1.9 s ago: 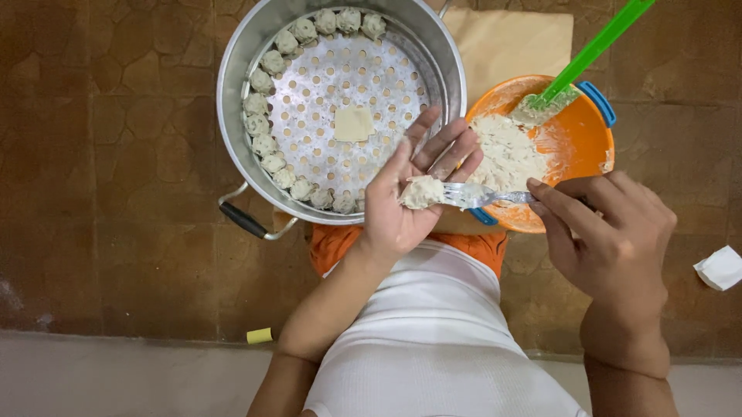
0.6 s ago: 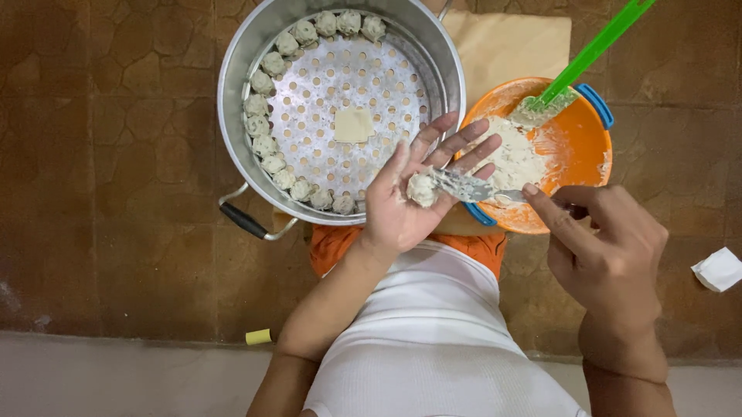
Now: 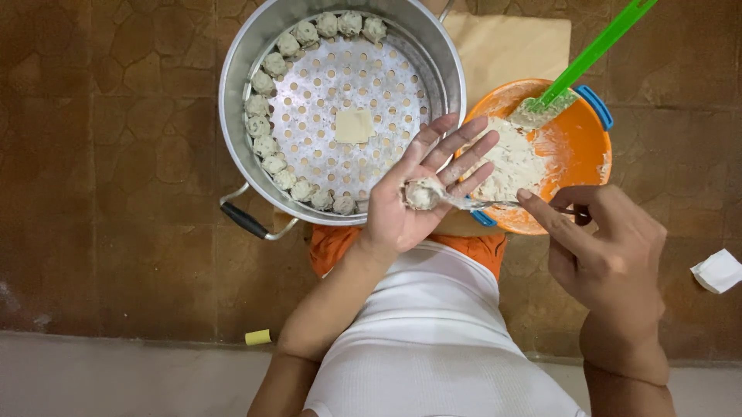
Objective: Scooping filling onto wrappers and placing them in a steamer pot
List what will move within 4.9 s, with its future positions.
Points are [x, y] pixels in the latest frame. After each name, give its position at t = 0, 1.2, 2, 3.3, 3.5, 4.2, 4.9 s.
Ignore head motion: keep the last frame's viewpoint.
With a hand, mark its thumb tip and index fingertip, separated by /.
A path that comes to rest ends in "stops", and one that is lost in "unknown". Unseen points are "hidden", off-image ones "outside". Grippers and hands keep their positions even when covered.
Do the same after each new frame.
left hand: [418, 146]/[455, 122] [423, 155]/[437, 120] [422, 154]/[444, 123] [429, 149]/[463, 129] [432, 164]/[447, 124] [436, 154]/[452, 121] [430, 152]/[448, 117]
right hand: [575, 209]/[523, 194] [584, 213]/[533, 201] [579, 210]/[531, 203] [574, 215]/[522, 204] [574, 212]/[533, 204] [574, 208]/[543, 209] [573, 216]/[541, 213]

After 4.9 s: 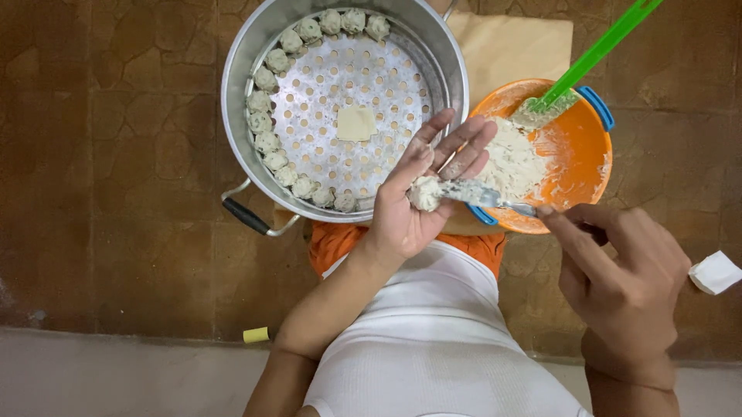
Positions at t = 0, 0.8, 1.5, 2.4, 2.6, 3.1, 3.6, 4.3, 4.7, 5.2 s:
left hand: [434, 151]/[451, 117] [431, 149]/[452, 122] [423, 151]/[444, 122] [419, 138]/[451, 114] [417, 143]/[436, 114] [426, 140]/[457, 113] [384, 144]/[441, 103] [418, 149]/[443, 115] [412, 153]/[446, 117] [384, 154]/[451, 114]
right hand: [576, 217]/[543, 213] [598, 207]/[561, 203] [588, 214]/[550, 206] [593, 212]/[541, 201] [578, 210]/[550, 201] [588, 206]/[541, 196] [578, 212]/[546, 202] [586, 216]/[540, 198] [574, 220]/[533, 199] [574, 216]/[537, 200]

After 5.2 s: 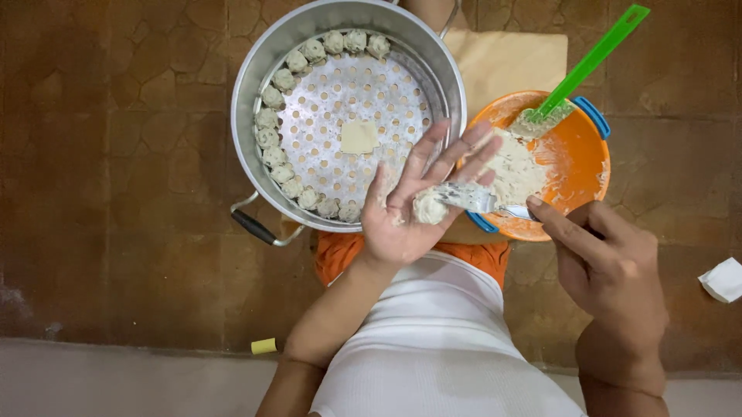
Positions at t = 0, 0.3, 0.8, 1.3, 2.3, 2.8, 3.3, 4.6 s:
metal fork: [510, 208] [512, 209] [515, 214] [520, 215] [565, 203] [522, 215] [510, 221] [507, 205]
left hand: [383, 164]/[446, 125] [438, 174]/[452, 133] [398, 157]/[444, 128] [432, 170]/[449, 136] [420, 151]/[458, 136] [434, 161]/[457, 142] [437, 164]/[456, 144] [423, 154]/[460, 133]
right hand: [573, 222]/[535, 206] [582, 218]/[536, 204] [576, 229]/[539, 212] [575, 226]/[542, 212] [613, 213]/[596, 205] [583, 223]/[547, 212] [569, 221]/[535, 213] [553, 208]/[530, 197]

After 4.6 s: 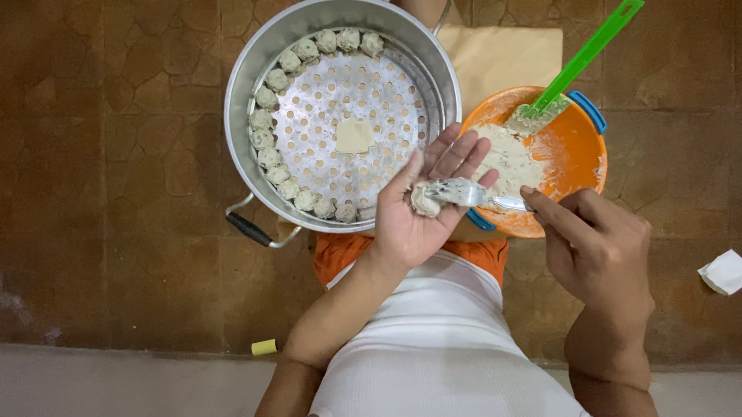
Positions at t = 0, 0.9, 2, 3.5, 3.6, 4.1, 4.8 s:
metal fork: [504, 202] [517, 205] [519, 192] [514, 201] [531, 200] [516, 198] [506, 210]
left hand: [418, 151]/[455, 130] [436, 165]/[446, 131] [422, 158]/[441, 129] [432, 169]/[443, 132] [419, 151]/[441, 128] [421, 156]/[458, 129] [435, 165]/[453, 137]
right hand: [550, 203]/[527, 192] [570, 207]/[542, 198] [561, 192]/[547, 182] [564, 200]/[544, 196] [572, 203]/[561, 195] [560, 201]/[544, 193] [560, 200]/[535, 200]

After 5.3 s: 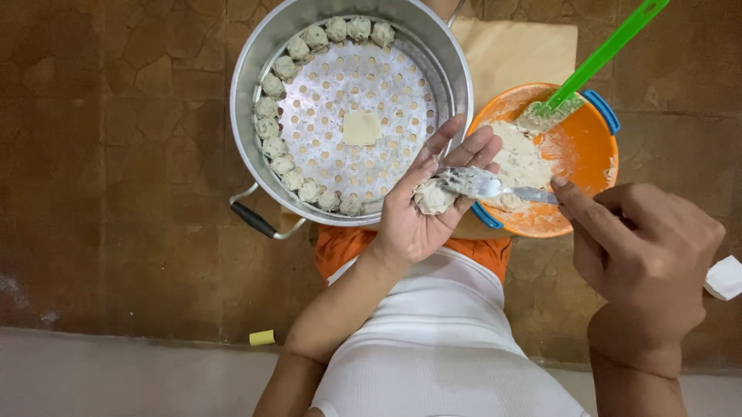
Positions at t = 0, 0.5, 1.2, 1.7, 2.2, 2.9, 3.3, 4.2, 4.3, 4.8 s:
metal fork: [522, 192] [524, 209] [520, 214] [532, 203] [535, 210] [523, 204] [519, 209] [525, 213] [520, 213] [514, 211]
left hand: [438, 163]/[460, 122] [419, 151]/[452, 121] [449, 169]/[469, 139] [427, 154]/[459, 129] [431, 154]/[470, 124] [444, 173]/[460, 127] [398, 148]/[448, 118] [439, 170]/[447, 125] [430, 155]/[445, 124] [439, 157]/[458, 127]
right hand: [575, 186]/[558, 182] [570, 208]/[555, 203] [572, 211]/[551, 207] [577, 202]/[565, 200] [580, 211]/[564, 204] [569, 202]/[554, 199] [558, 215]/[546, 204] [574, 212]/[558, 208] [560, 221]/[551, 209] [559, 212]/[545, 203]

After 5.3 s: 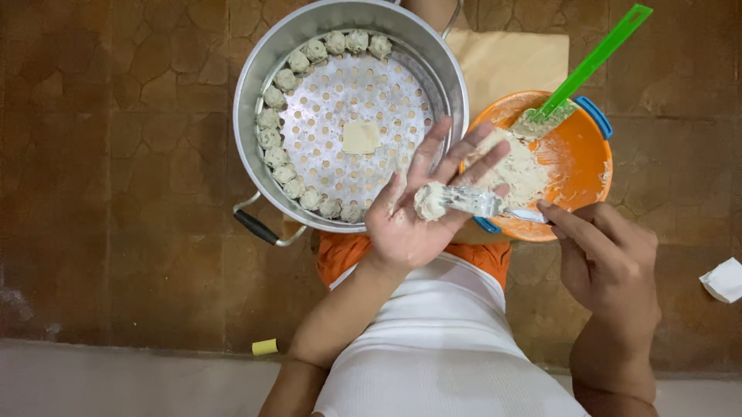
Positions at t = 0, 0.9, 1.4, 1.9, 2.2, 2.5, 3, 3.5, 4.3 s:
metal fork: [519, 213] [514, 204] [507, 210] [516, 202] [521, 204] [532, 203] [525, 214] stops
ball of pale dumpling filling: [430, 202] [425, 205] [416, 197] [430, 191] [427, 191] [420, 188] [434, 202] [428, 206] [423, 199]
left hand: [402, 171]/[448, 122] [405, 158]/[436, 128] [381, 152]/[421, 122] [435, 154]/[458, 139] [435, 160]/[451, 134] [418, 151]/[440, 128] [434, 164]/[455, 140] [427, 168]/[450, 141] [393, 162]/[434, 122]
right hand: [564, 217]/[546, 205] [596, 211]/[545, 195] [559, 216]/[532, 204] [588, 206]/[545, 195] [576, 208]/[548, 199] [593, 209]/[560, 199] [596, 210]/[557, 209] [578, 207]/[555, 200] [569, 212]/[553, 203]

